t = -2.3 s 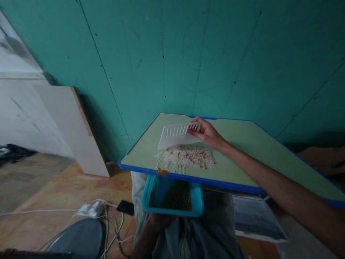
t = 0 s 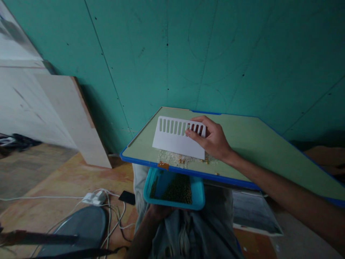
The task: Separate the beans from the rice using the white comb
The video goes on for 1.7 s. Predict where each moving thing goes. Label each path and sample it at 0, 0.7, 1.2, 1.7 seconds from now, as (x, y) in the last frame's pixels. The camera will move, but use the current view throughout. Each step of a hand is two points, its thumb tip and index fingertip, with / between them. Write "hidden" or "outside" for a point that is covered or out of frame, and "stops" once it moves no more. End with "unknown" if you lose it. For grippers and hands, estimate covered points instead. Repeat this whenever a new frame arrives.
white slotted plastic comb: (180, 137) (177, 141) (177, 142) (176, 144)

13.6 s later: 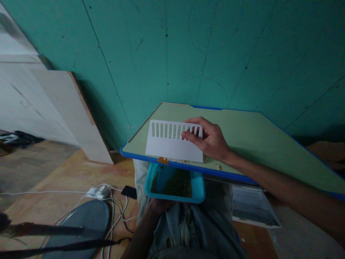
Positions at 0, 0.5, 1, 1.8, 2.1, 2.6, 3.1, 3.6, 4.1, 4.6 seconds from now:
white slotted plastic comb: (175, 141) (174, 142) (209, 133) (267, 163) (257, 147) (250, 152) (247, 152) (245, 159) (245, 148) (240, 145)
blue plastic container with beans: (175, 183) (176, 184) (177, 186) (202, 191) (201, 191) (199, 191) (199, 191) (198, 191) (198, 193) (198, 194)
right hand: (183, 135)/(184, 126) (182, 137)/(183, 127) (220, 129)/(224, 121) (285, 161)/(293, 150) (274, 147)/(282, 138) (265, 149)/(271, 140) (262, 150)/(267, 140) (262, 157)/(267, 147) (258, 145)/(262, 135) (252, 144)/(258, 134)

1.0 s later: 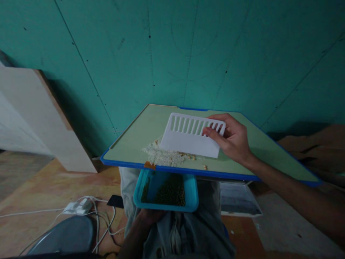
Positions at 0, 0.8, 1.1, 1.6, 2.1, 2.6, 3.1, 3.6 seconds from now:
white slotted plastic comb: (193, 135) (246, 160) (237, 145) (231, 150) (229, 151) (227, 157) (226, 146) (222, 145)
blue plastic container with beans: (166, 190) (190, 192) (189, 192) (188, 192) (187, 193) (187, 193) (186, 195) (187, 196)
left hand: (154, 186)/(168, 183) (180, 182)/(202, 184) (176, 182)/(199, 183) (175, 183)/(194, 182) unknown
right hand: (203, 130)/(206, 122) (260, 156)/(265, 146) (251, 144)/(256, 136) (243, 147)/(248, 138) (241, 147)/(244, 138) (241, 154)/(244, 144) (237, 143)/(240, 134) (233, 142)/(237, 133)

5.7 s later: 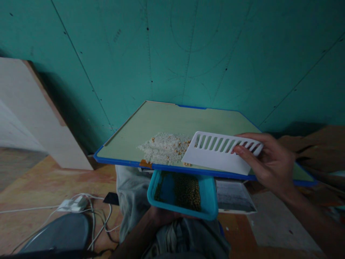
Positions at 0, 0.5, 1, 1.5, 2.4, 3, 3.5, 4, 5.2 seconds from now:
white slotted plastic comb: (221, 153) (220, 153) (218, 153) (220, 152) (211, 151) (211, 151) (210, 152) (214, 149) (227, 153)
right hand: (234, 149)/(237, 138) (234, 150)/(236, 139) (231, 149)/(233, 139) (233, 149)/(235, 138) (223, 149)/(225, 138) (222, 149)/(225, 138) (223, 150)/(224, 139) (227, 148)/(232, 137) (240, 150)/(244, 139)

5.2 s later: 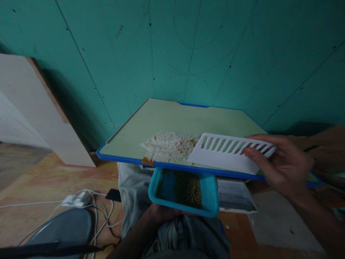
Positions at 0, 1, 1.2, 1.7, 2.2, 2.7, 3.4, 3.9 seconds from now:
white slotted plastic comb: (230, 153) (204, 144) (204, 147) (205, 151) (167, 151) (172, 140) (169, 114) (161, 137)
blue plastic container with beans: (184, 191) (173, 187) (172, 188) (172, 188) (172, 187) (169, 187) (166, 181) (164, 182)
left hand: (172, 181)/(187, 185) (164, 183)/(177, 177) (165, 188)/(178, 176) (163, 184)/(176, 175) (159, 176)/(176, 173) (160, 181)/(173, 176) (153, 179)/(167, 170) (153, 177)/(166, 171)
right hand: (244, 150)/(248, 139) (214, 142)/(216, 131) (214, 144)/(215, 133) (217, 147)/(219, 136) (180, 150)/(181, 139) (182, 132)/(185, 125) (179, 106)/(184, 100) (169, 129)/(172, 123)

